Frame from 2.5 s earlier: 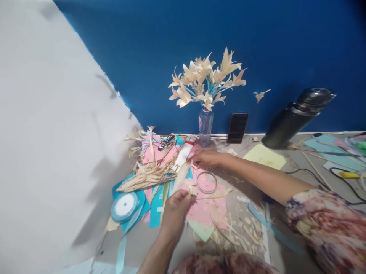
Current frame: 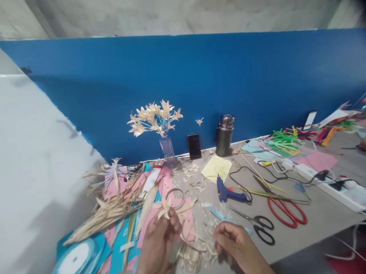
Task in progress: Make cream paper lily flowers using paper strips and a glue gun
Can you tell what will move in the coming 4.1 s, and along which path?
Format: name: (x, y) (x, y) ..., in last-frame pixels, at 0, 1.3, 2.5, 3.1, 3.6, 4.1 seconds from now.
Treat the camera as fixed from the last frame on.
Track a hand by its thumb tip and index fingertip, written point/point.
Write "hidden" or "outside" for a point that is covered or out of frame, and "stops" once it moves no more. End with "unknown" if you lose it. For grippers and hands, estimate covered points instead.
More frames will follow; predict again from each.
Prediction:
red-handled scissors: (280, 205) (280, 205) (280, 205) (282, 206) (292, 218) (307, 235)
thin wire stem: hidden hidden (217, 210) (213, 209) (208, 207) (201, 206)
left hand: (171, 212)/(171, 218) (180, 204)/(177, 207) (207, 204)/(203, 208) (215, 206)/(211, 211) (210, 205)/(208, 207) (201, 206)/(201, 206)
right hand: (213, 233)/(217, 245) (224, 229)/(226, 237) (233, 219)/(231, 224) (292, 214)/(298, 219) unknown

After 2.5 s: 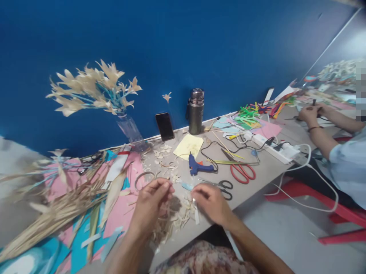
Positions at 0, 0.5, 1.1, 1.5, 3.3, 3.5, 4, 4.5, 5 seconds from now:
red-handled scissors: (239, 169) (237, 171) (243, 179) (250, 191) (176, 199) (176, 202) (172, 202) (174, 204) (172, 196)
thin wire stem: (182, 187) (177, 187) (172, 187) (164, 187) hidden hidden hidden (153, 184) (153, 180)
left hand: (170, 184)/(168, 188) (178, 185)/(175, 190) (173, 185)/(172, 187) (162, 188)/(164, 187) (119, 201)/(128, 202) (108, 200)/(119, 204) (90, 199)/(120, 200) (153, 183)/(153, 190) (152, 176)/(149, 187)
right hand: (197, 191)/(196, 196) (244, 175)/(248, 178) unknown

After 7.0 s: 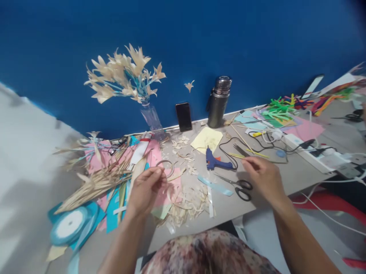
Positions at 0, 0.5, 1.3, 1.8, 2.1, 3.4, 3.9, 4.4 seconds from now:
red-handled scissors: (249, 160) (256, 166) stops
thin wire stem: hidden (181, 189) (190, 181) (196, 176) (178, 181) (175, 184) hidden hidden
left hand: (166, 171)/(164, 171) (180, 184)/(179, 188) (190, 169)/(193, 173) (172, 164)/(169, 168) (170, 168)/(170, 170) (170, 170)/(168, 168) (172, 171)/(170, 170) (173, 171)/(171, 170)
right hand: (243, 162)/(241, 163) (186, 194)/(184, 197) (211, 181)/(212, 185) (198, 179)/(198, 183) (181, 184)/(180, 187) (179, 185)/(179, 191) stops

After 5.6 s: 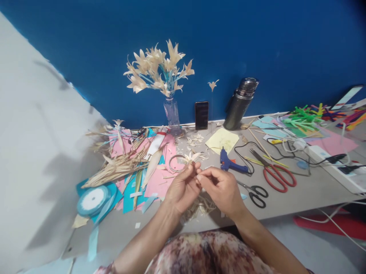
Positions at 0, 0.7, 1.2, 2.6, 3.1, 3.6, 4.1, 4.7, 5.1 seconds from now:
cream paper lily: (190, 157) (192, 162) (192, 165) (193, 158) (209, 146) (241, 131) (226, 128) (203, 141) (210, 145)
left hand: (195, 164)/(193, 164) (199, 168)/(199, 165) (198, 171)/(194, 172) (198, 172)/(192, 162) (192, 164)/(192, 167) unknown
right hand: (202, 176)/(198, 181) (202, 174)/(201, 180) (199, 176)/(197, 181) (199, 179)/(198, 182) (210, 152)/(208, 153) (245, 130)/(243, 132) (227, 133)/(224, 137) (202, 147)/(200, 150) (221, 137)/(213, 145)

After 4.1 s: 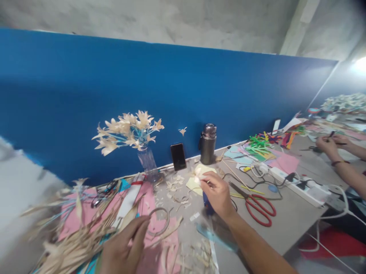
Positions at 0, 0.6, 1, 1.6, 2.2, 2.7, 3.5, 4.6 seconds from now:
cream paper lily: (200, 174) (182, 191) (190, 193) (189, 198) (190, 194) (187, 199) (184, 200) (193, 194)
right hand: (202, 180)/(200, 184) (182, 199)/(181, 203) (198, 183)/(193, 192) (189, 189)/(193, 200) (189, 194)/(190, 196) (190, 199)/(189, 201) (186, 202)/(185, 205) (188, 197)/(190, 199)

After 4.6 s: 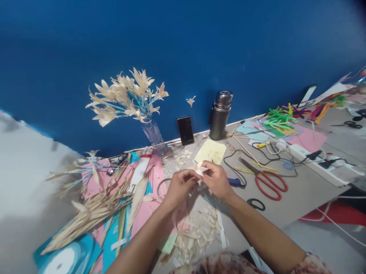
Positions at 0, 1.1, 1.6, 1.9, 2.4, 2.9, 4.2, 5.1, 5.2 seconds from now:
cream paper lily: (200, 169) (170, 153) (161, 159) (174, 174) (178, 173) (175, 178) (177, 179) (176, 178) (173, 177)
cream paper lily on thin stem: (191, 101) (189, 102) (192, 132) (200, 155) (194, 164) (192, 161) (204, 166) (199, 167) (196, 168)
left hand: (198, 179)/(199, 180) (181, 166)/(182, 165) (169, 160)/(174, 160) (174, 169)/(179, 165) (179, 171)/(187, 172) (185, 169)/(188, 171) (186, 172)/(189, 172) (183, 171)/(189, 170) (183, 170)/(187, 168)
right hand: (196, 172)/(197, 173) (195, 134)/(195, 132) (185, 147)/(184, 149) (178, 166)/(177, 171) (189, 167)/(184, 175) (185, 167)/(184, 171) (184, 170)/(181, 171) (185, 172)/(181, 173) (185, 172)/(182, 175)

